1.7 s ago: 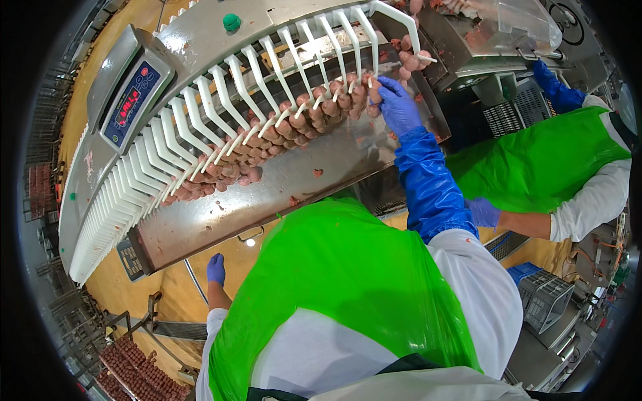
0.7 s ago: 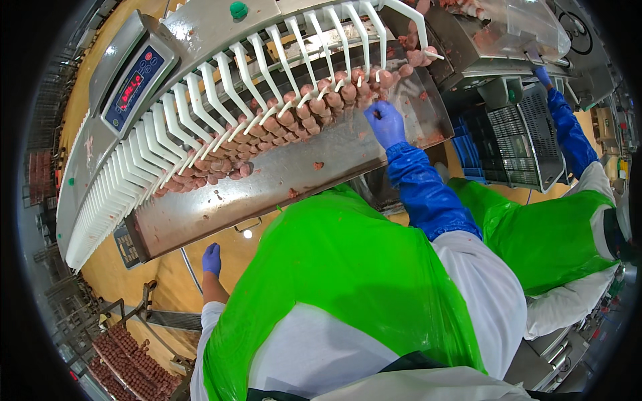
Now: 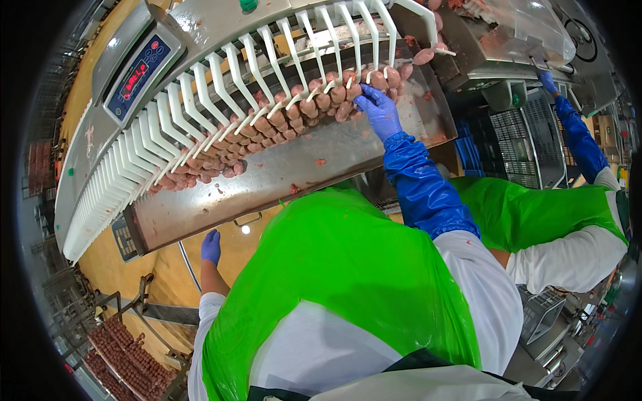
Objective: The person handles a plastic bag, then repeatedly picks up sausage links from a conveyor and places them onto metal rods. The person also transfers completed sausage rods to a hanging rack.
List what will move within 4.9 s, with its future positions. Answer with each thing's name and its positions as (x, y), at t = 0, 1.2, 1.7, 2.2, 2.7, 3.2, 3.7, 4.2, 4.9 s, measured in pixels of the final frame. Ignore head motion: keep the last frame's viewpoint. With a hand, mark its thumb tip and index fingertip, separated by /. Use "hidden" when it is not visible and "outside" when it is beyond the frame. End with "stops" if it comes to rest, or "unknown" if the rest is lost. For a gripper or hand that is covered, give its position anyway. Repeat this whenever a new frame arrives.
long string of sausage links: (276, 122) (285, 120) (283, 123) (285, 122) (266, 128) (271, 129) (259, 132) (264, 131) (269, 128)
left hand: (217, 234)/(215, 231) (221, 241)/(219, 238) (224, 237)/(222, 235) (223, 235)/(220, 233) (220, 232)/(216, 230) (223, 253)/(222, 253) (212, 244)/(210, 240) stops
right hand: (358, 98)/(357, 89) (392, 108)/(391, 105) (376, 102)/(380, 91) (374, 133)/(380, 119) (372, 100)/(373, 96) (402, 84)/(422, 63) (349, 126)/(353, 118) (367, 101)/(370, 99) (365, 98)/(368, 96)

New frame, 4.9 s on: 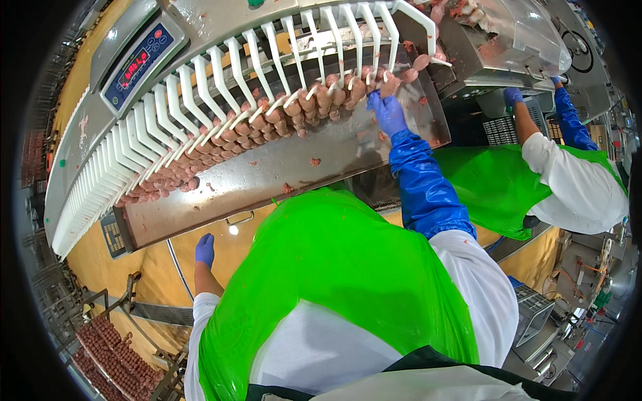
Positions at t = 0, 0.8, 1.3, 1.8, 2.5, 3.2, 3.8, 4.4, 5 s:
long string of sausage links: (273, 122) (279, 121) (283, 122) (288, 120) (292, 119) (274, 122) (270, 126) (270, 126) (218, 145)
sausage piece with loose casing: hidden hidden hidden hidden hidden (402, 99) (354, 138) (303, 154) (369, 114)
left hand: (211, 237)/(209, 234) (213, 231)/(211, 228) (219, 241)/(218, 240) (220, 229)/(218, 227) (220, 218)/(217, 212) (398, 119)/(397, 116) (349, 151)/(333, 157) (304, 152)/(320, 153) (366, 111)/(361, 113)
right hand: (369, 98)/(371, 97) (374, 101)/(376, 101) (423, 84)/(440, 76) (385, 102)/(394, 93) (437, 64)/(441, 64) (428, 91)/(422, 79) (367, 129)/(367, 126) (379, 117)/(374, 108) (381, 91)/(370, 85)

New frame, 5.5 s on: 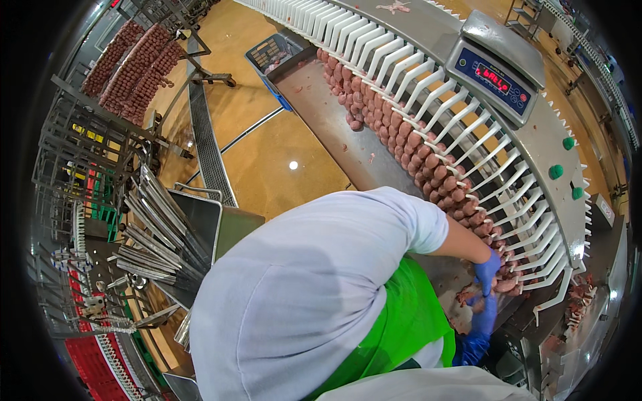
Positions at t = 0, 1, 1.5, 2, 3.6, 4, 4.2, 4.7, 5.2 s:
long string of sausage links: (416, 155) (437, 184) (432, 177) stops
sausage piece with loose casing: (487, 291) (465, 295) (457, 293) hidden hidden hidden hidden hidden hidden
clump of meat scraps: hidden hidden hidden hidden hidden (423, 266) (403, 242) (425, 251) (423, 329)
left hand: (484, 295)/(481, 283) (459, 266)/(468, 259) (398, 203)/(400, 196) (350, 175)/(351, 173) (373, 211)/(387, 194) (378, 211)/(388, 192) (383, 210)/(393, 194) (420, 272)/(426, 268) (443, 296)/(447, 293)
right hand: (486, 296)/(484, 291) (478, 294)/(478, 289) (444, 292)/(457, 295) (450, 276)/(461, 279) (491, 282)/(494, 285) (463, 248)/(465, 248) (409, 244)/(408, 242) (422, 251)/(421, 247) (440, 339)/(436, 332)

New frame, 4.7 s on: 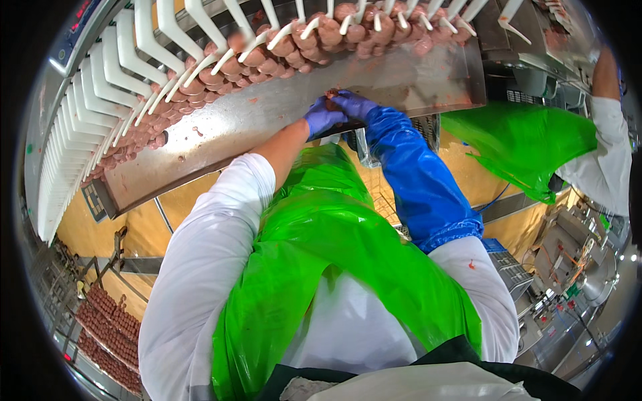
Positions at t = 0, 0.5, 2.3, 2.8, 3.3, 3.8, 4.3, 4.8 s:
clump of meat scraps: (332, 99) (429, 133) hidden hidden hidden hidden hidden hidden
left hand: (353, 123)/(352, 109) (397, 120)/(397, 106) (245, 148)/(251, 150) (246, 115)/(252, 108) (170, 149)/(171, 148) (190, 168)/(190, 168) (235, 114)/(238, 99) (225, 107)/(229, 97)
right hand: (329, 104)/(325, 101) (451, 125)/(440, 124) (365, 128)/(362, 126) (395, 142)/(395, 143) (433, 168)/(434, 163) (401, 193)/(399, 189) (393, 202)/(392, 199) (370, 274)/(369, 272)

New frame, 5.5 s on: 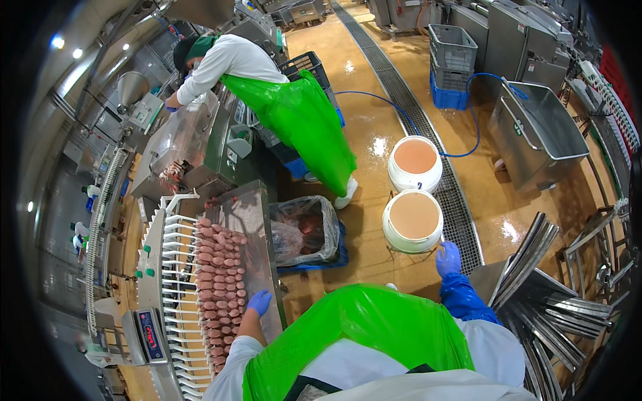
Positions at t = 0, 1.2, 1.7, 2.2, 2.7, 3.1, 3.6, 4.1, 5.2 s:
left hand: (269, 295)/(266, 291) (272, 358)/(269, 359) (266, 318)/(263, 315) (270, 339)/(270, 339) (264, 336)/(264, 335) (266, 336)/(265, 336) stops
right hand: (440, 251)/(442, 245) (392, 231)/(395, 233) (394, 240)/(403, 238) (398, 240)/(412, 238) stops

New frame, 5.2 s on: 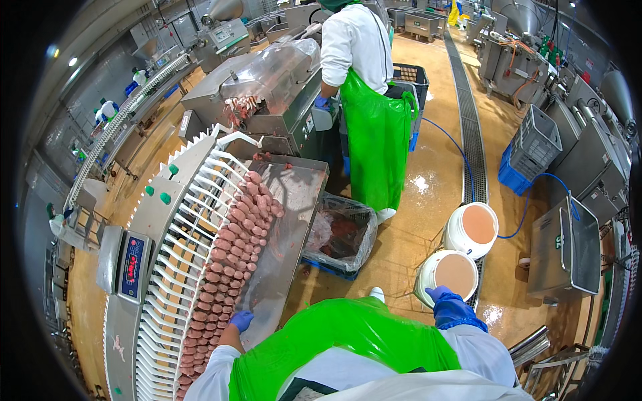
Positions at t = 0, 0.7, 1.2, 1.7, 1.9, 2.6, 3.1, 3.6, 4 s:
short string of sausage links: hidden hidden hidden hidden hidden hidden (241, 133) (256, 169) (264, 166)
left hand: (253, 316)/(250, 313) (252, 313)/(251, 314) (252, 348)/(246, 346) (257, 363)/(252, 362) (252, 375)/(247, 373) (248, 381)/(247, 381) (260, 398)/(259, 399) (262, 374)/(262, 374) (266, 269)/(266, 260)
right hand: (425, 290)/(436, 294) (430, 292)/(435, 288) (440, 264)/(451, 266) (375, 231)/(377, 229) (348, 230)/(348, 226) (286, 149)/(284, 152) (256, 136)/(249, 140) (269, 198)/(272, 204) (296, 205)/(289, 205)

